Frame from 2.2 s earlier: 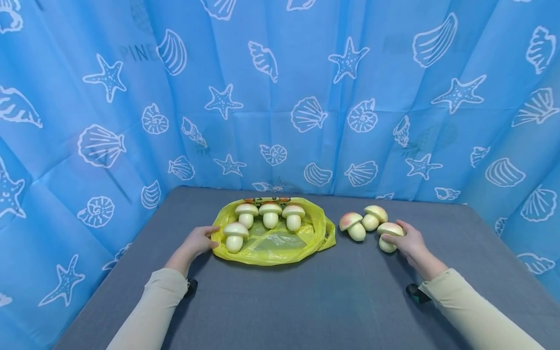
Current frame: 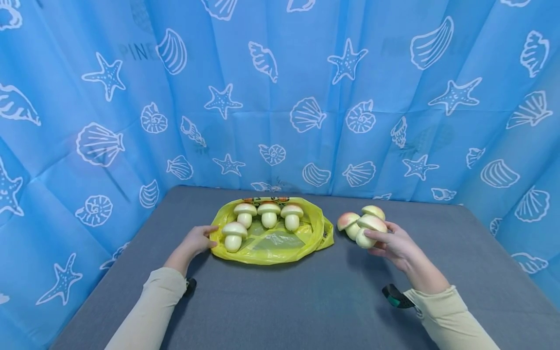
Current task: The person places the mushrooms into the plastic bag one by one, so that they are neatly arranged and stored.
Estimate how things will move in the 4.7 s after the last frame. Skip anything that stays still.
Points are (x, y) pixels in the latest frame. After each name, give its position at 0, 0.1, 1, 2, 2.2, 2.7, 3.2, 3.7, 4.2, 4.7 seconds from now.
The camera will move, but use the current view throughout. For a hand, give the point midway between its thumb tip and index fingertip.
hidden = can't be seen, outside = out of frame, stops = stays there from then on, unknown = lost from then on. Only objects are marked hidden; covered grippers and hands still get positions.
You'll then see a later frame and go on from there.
cream toy mushroom with pale pink cap: (370, 230) (366, 230) (341, 233) (319, 237) (314, 237) (303, 237) (294, 235) (281, 234) (267, 237) (263, 240)
right hand: (377, 227) (374, 227) (346, 229) (323, 233) (318, 233) (309, 232) (298, 228) (288, 229) (276, 232) (271, 233)

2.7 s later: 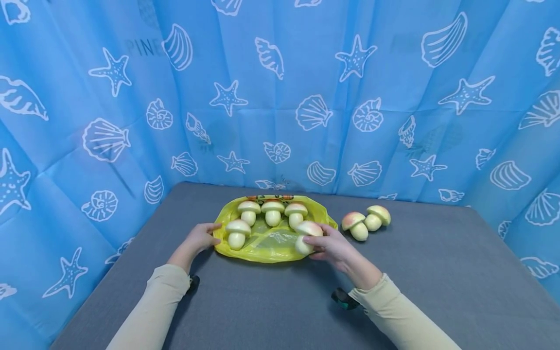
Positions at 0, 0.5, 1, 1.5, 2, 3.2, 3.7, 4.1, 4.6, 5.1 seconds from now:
cream toy mushroom with pale pink cap: (307, 236) (298, 234) (285, 233) (271, 236) (266, 239) stops
right hand: (313, 232) (302, 228) (292, 228) (279, 231) (275, 232) (290, 231) (315, 224) (335, 220) (358, 216) (379, 209)

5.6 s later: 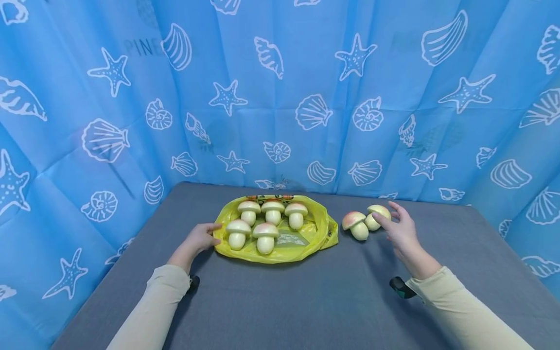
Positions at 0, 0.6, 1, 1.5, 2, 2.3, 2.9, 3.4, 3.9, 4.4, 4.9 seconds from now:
cream toy mushroom with yellowish cap: (376, 217) (376, 217) (376, 217) (376, 217) (376, 216) (380, 220) (383, 225) (380, 227) (371, 224) (359, 229) (347, 234)
right hand: (390, 207) (390, 209) (391, 210) (389, 210) (387, 212) (391, 214) (394, 220) (390, 221) (380, 218) (369, 222) (355, 227)

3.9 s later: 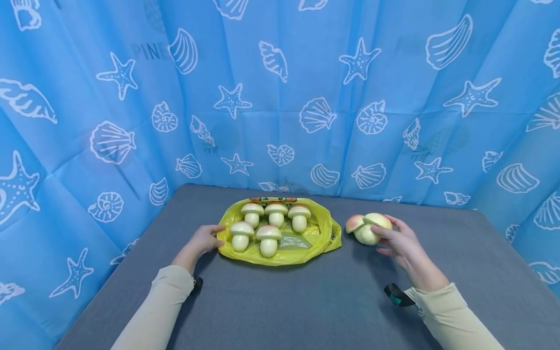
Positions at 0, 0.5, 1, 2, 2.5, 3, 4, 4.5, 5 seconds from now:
cream toy mushroom with yellowish cap: (374, 227) (363, 232) (350, 237) (322, 231) (308, 230) (298, 240) (294, 242) stops
right hand: (384, 222) (373, 225) (359, 230) (329, 226) (315, 224) (306, 234) (303, 234) (306, 234) (329, 219)

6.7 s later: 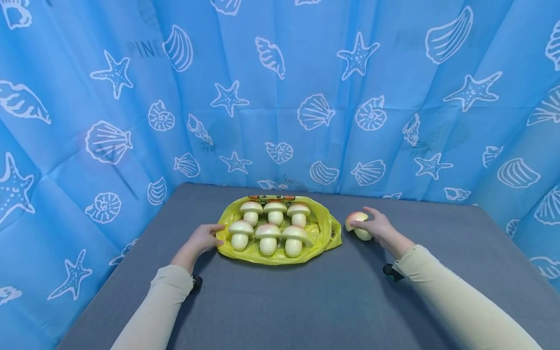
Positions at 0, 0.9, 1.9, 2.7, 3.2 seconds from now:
cream toy mushroom with reddish cap: (359, 225) (364, 229) (334, 224) (316, 223) (316, 227)
right hand: (364, 216) (372, 219) (341, 215) (322, 215) (321, 218)

